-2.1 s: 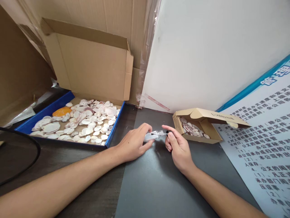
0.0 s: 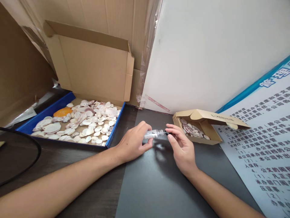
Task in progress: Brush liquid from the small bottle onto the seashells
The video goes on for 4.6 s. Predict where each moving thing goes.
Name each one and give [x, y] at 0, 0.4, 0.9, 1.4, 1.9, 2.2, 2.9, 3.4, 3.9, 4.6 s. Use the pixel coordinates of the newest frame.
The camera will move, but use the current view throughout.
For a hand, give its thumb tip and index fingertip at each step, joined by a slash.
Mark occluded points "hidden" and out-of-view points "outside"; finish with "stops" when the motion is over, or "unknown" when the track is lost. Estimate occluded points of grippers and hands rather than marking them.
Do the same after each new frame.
small clear bottle: [153, 134] [153, 133] [153, 133] [153, 133] [153, 134] [155, 136] [150, 131] [152, 119] [153, 116] [153, 116]
black cap with brush: [168, 133] [168, 131] [168, 131] [167, 131] [170, 132] [171, 132] [173, 129] [169, 131] [167, 132] [162, 151]
small white seashell: hidden hidden hidden hidden hidden hidden [143, 135] hidden hidden [140, 143]
left hand: [150, 138]/[150, 134] [149, 137]/[150, 133] [149, 137]/[151, 133] [150, 138]/[151, 133] [156, 134]/[154, 140] [156, 134]/[153, 142] [153, 136]/[150, 133] [152, 122]/[152, 120] [147, 127]/[147, 123] [147, 145]/[139, 142]
right hand: [170, 134]/[165, 132] [169, 133]/[166, 128] [168, 134]/[165, 130] [167, 133]/[165, 128] [171, 134]/[167, 129] [173, 134]/[170, 129] [177, 130]/[174, 125] [171, 132]/[171, 131] [169, 134]/[169, 132] [162, 152]/[161, 150]

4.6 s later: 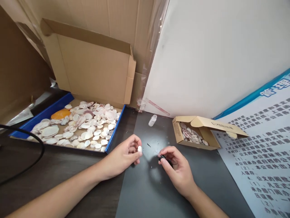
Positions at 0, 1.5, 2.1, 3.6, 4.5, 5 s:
black cap with brush: [162, 158] [159, 161] [157, 161] [153, 165] [159, 162] [159, 159]
right hand: [161, 159]/[161, 156] [162, 160]/[155, 162] [157, 166]/[154, 163] [155, 171]/[149, 164] [158, 165]/[152, 160] [160, 163]/[153, 159]

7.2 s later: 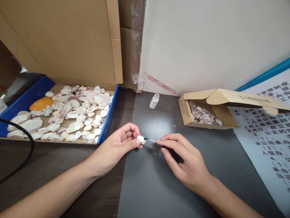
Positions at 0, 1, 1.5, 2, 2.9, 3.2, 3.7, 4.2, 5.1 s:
black cap with brush: [163, 145] [165, 144] [164, 153] [164, 152] [164, 152] [164, 153] [164, 150] [163, 149] [164, 155]
small white seashell: [141, 139] [142, 141] [141, 144] [141, 143] [139, 142] [139, 143] stops
right hand: [166, 150]/[157, 145] [166, 148]/[158, 144] [165, 155]/[156, 152] [164, 157]/[157, 151] [163, 155]/[156, 150] [163, 155]/[156, 151] [165, 152]/[158, 149] [164, 155]/[156, 151] [165, 158]/[158, 153]

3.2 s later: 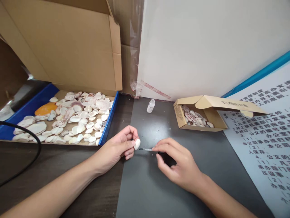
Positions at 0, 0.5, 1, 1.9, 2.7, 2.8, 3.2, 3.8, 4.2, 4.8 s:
black cap with brush: [159, 153] [159, 150] [158, 149] [159, 154] [161, 152] [159, 156] [160, 155] [162, 157] [162, 159] [164, 161]
left hand: [140, 140]/[136, 139] [139, 142]/[137, 141] [140, 142]/[137, 142] [141, 141]/[136, 141] [142, 143]/[136, 141] [142, 142]/[136, 141] [142, 143]/[136, 142] [142, 142]/[136, 142] [142, 143]/[137, 142] [144, 144]/[138, 143]
right hand: [159, 154]/[152, 151] [161, 152]/[154, 149] [159, 154]/[152, 150] [160, 157]/[153, 152] [160, 156]/[156, 153] [159, 158]/[155, 154] [158, 159]/[157, 154] [158, 161]/[169, 166] [159, 160]/[171, 169] [161, 161]/[174, 176]

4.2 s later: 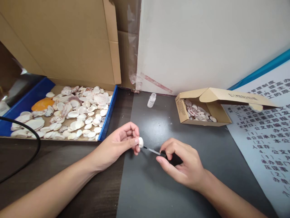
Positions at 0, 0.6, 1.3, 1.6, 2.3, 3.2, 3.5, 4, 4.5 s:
left hand: [143, 138]/[137, 138] [145, 140]/[138, 139] [143, 142]/[140, 140] [142, 142]/[140, 140] [141, 144]/[142, 141] [143, 145]/[142, 143] [143, 146]/[142, 144] [142, 146]/[142, 143] [142, 144]/[139, 140]
right hand: [160, 156]/[172, 164] [162, 157]/[176, 172] [165, 156]/[175, 173] [163, 154]/[174, 171] [163, 156]/[174, 171] [162, 155]/[175, 170] [164, 153]/[176, 169] [164, 154]/[176, 170] [164, 154]/[176, 171]

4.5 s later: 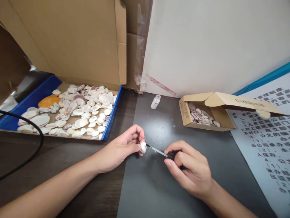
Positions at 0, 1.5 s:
black cap with brush: [169, 156] [156, 157]
small white seashell: [143, 147] [150, 169]
left hand: [145, 145]/[142, 141] [157, 168]/[166, 164]
right hand: [168, 157]/[179, 175] [156, 160]/[160, 158]

